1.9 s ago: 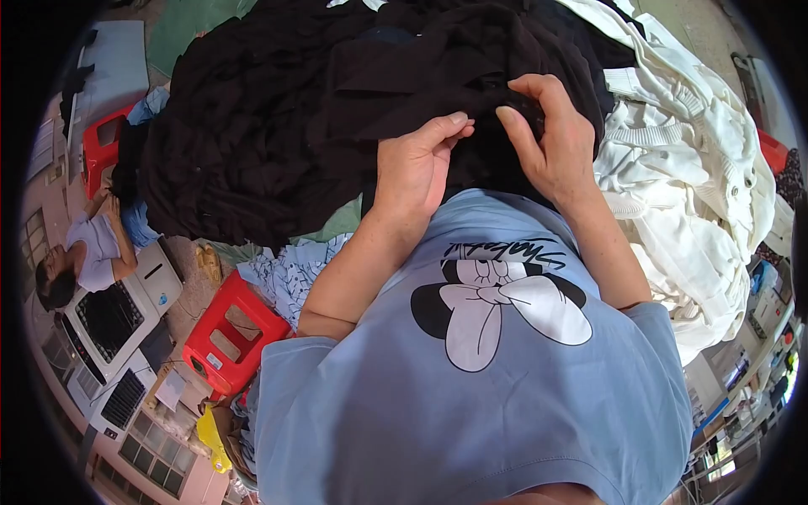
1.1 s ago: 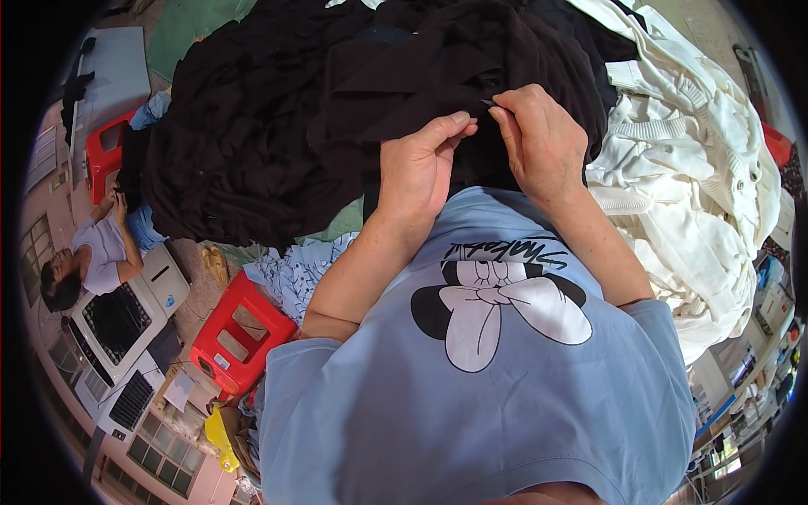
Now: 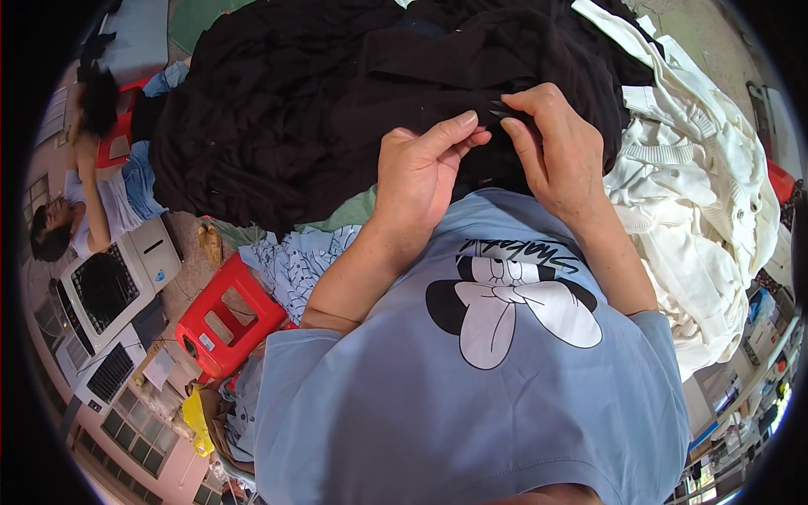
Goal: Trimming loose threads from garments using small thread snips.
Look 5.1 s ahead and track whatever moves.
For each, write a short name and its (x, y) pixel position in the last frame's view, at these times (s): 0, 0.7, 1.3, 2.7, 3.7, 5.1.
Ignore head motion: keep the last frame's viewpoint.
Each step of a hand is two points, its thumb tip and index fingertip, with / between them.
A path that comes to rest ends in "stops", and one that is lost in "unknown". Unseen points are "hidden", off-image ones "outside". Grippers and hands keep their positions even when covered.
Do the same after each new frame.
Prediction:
small black thread snips: (505, 110) (503, 114) (500, 114) (510, 105) (484, 109) (569, 53)
left hand: (459, 117)/(473, 121) (470, 119)/(483, 124) (473, 121)/(485, 121) (443, 115)/(461, 117) (450, 111)/(470, 117) (438, 139)/(458, 139)
right hand: (508, 122)/(514, 104) (507, 126)/(514, 109) (506, 123)/(514, 110) (502, 114)/(510, 84) (493, 118)/(495, 100) (536, 64)/(567, 31)

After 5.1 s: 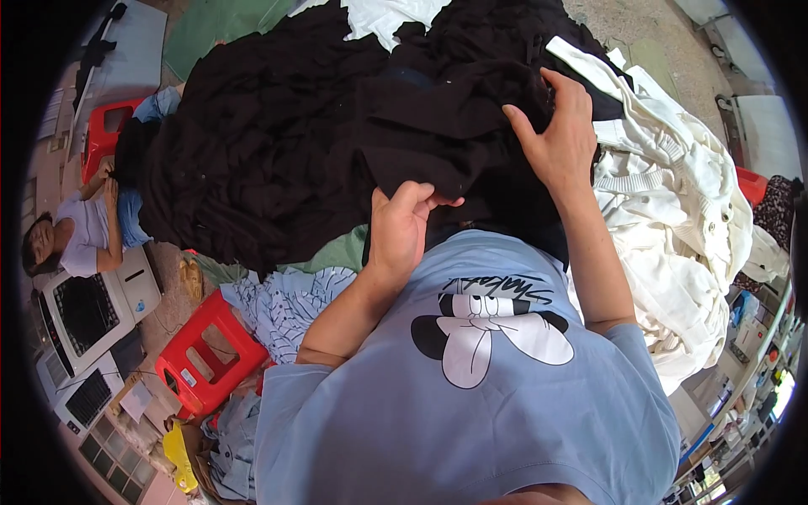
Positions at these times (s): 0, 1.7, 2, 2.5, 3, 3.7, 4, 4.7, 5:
small black thread snips: (545, 96) (483, 177) (539, 171) (584, 140) (559, 149) (606, 210) (618, 229) (592, 217) (576, 209)
dark brown cardigan: (448, 133) (203, 137) (243, 131) hidden hidden hidden hidden hidden hidden
dark brown cardigan with white label: hidden (451, 135) (446, 141) (422, 138) (282, 218) (479, 163) (479, 160) (426, 149) (461, 129)
left hand: (426, 182)/(444, 182) (127, 35)/(106, 56) (305, 71)/(299, 71) (269, 174)/(242, 147) (257, 312)/(242, 276) (379, 129)/(363, 94) (360, 185)/(344, 152) (289, 136)/(287, 109) (311, 208)/(317, 179)
right hand: (515, 108)/(544, 75) (493, 179)/(479, 160) (533, 177)/(533, 154) (562, 143)/(587, 114) (549, 146)/(553, 131) (693, 179)/(676, 143) (624, 209)/(617, 208) (578, 167)/(565, 138) (629, 181)/(617, 159)

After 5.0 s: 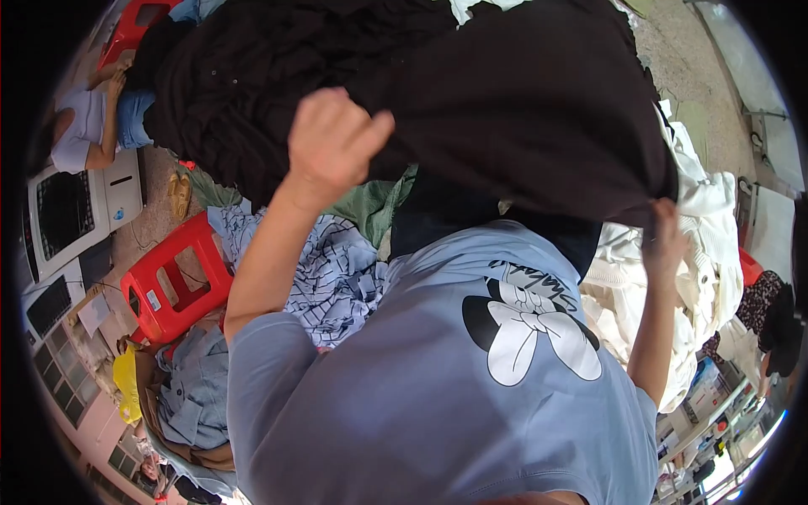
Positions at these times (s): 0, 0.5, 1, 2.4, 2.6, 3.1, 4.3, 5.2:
small black thread snips: (601, 231) (580, 206) (481, 143) (532, 157) (510, 211) (530, 155) (532, 149) (504, 140)
dark brown cardigan with white label: (518, 120) (516, 154) (512, 148) (493, 150) (518, 133) (513, 132) (512, 132) (509, 125)
left hand: (363, 144)/(385, 115) (430, 141)/(435, 120) (444, 156)/(431, 142) (412, 153)/(404, 148) (469, 150)/(481, 185) (461, 145)/(476, 146) (480, 142)/(492, 144) (464, 137)/(497, 131)
right hand: (654, 223)/(654, 200) (580, 209)/(571, 185) (461, 155)/(453, 141) (518, 161)/(515, 151) (512, 185)/(504, 173) (514, 166)/(528, 142) (512, 149)/(518, 131) (499, 153)/(509, 131)

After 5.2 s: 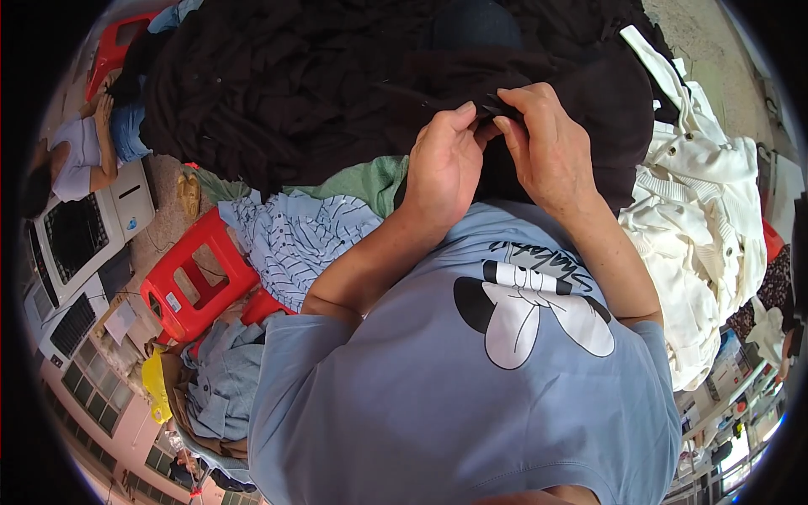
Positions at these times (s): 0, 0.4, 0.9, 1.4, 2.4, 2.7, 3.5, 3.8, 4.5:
small black thread snips: (502, 106) (501, 104) (502, 105) (523, 121) (514, 103) (513, 101) (515, 103) (512, 102) (514, 114)
left hand: (457, 106)/(493, 97) (464, 107)/(504, 101) (468, 116)/(504, 115) (478, 120)/(503, 125) (487, 112)/(495, 127) (485, 115)/(508, 115) (476, 106)/(506, 102) (477, 105)/(509, 100) (473, 92)/(504, 101)

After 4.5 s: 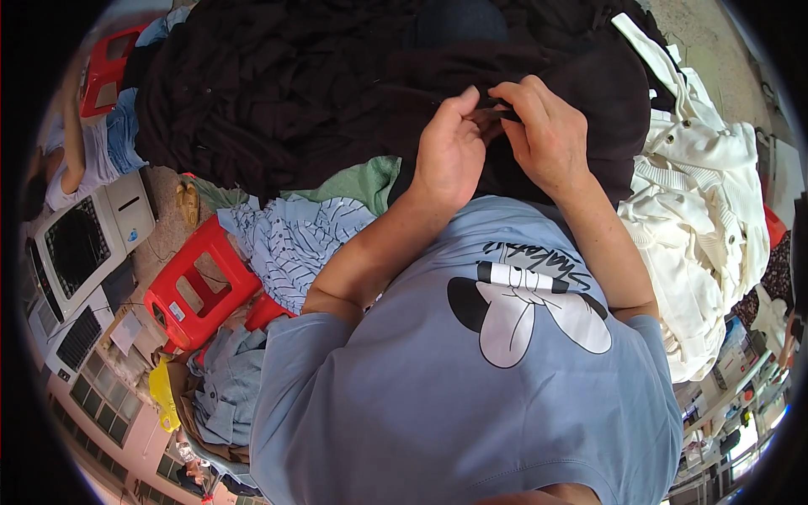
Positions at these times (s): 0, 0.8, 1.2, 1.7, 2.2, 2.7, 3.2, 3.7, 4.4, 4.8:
small black thread snips: (505, 109) (554, 88) (511, 99) (504, 97) (512, 98) (516, 95) (513, 104) (506, 101) (557, 72) (492, 92)
dark brown cardigan with white label: (511, 81) (506, 84) (507, 81) (508, 81) (507, 83) (508, 83) (509, 82) (509, 82) (491, 123) (495, 122)
left hand: (463, 88)/(495, 96) (466, 110)/(494, 97) (471, 101)/(495, 98) (476, 102)/(497, 113) (477, 98)/(501, 109) (476, 100)/(514, 93) (468, 97)/(506, 97) (471, 99)/(509, 99) (435, 207)/(444, 193) (422, 150)/(433, 144)
right hand: (503, 119)/(499, 90) (549, 98)/(550, 60) (519, 113)/(518, 89) (514, 114)/(513, 87) (519, 118)/(515, 90) (520, 107)/(521, 85) (517, 117)/(517, 91) (517, 121)/(512, 89) (531, 69)/(544, 50) (479, 99)/(480, 82)

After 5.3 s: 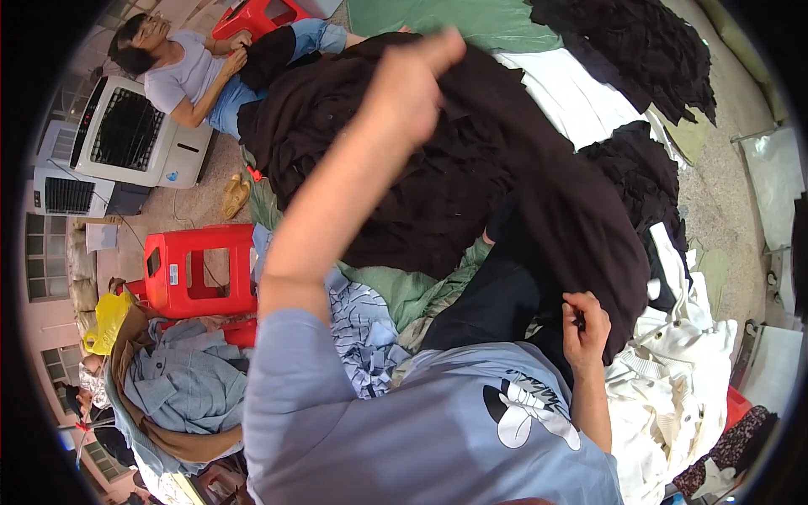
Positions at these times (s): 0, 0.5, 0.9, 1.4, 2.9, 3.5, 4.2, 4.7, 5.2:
small black thread snips: (578, 317) (571, 308) (616, 328) (619, 335) (609, 488) (599, 342) (607, 265) (691, 393) (594, 329)
dark brown cardigan with white label: (530, 158) (306, 4) (388, 116) (388, 116) hidden hidden hidden hidden hidden
bundle of dark brown cardigans: (638, 177) (638, 177) (638, 177) (638, 177) (635, 213) (522, 296) (503, 285) (510, 286) (534, 299)
left hand: (439, 34)/(449, 41) outside (505, 129)/(506, 118) (567, 218)/(547, 178) (667, 205)/(666, 207) (418, 208)/(423, 203) (447, 189)/(455, 193) (453, 187)/(456, 184) (516, 301)/(512, 284)
right hand: (566, 304)/(566, 298) (566, 308)/(567, 292) (609, 317)/(617, 306) (612, 327)/(621, 312) (619, 476)/(624, 475) (583, 346)/(598, 323) (603, 266)/(608, 250) (668, 393)/(675, 381) (584, 328)/(584, 317)

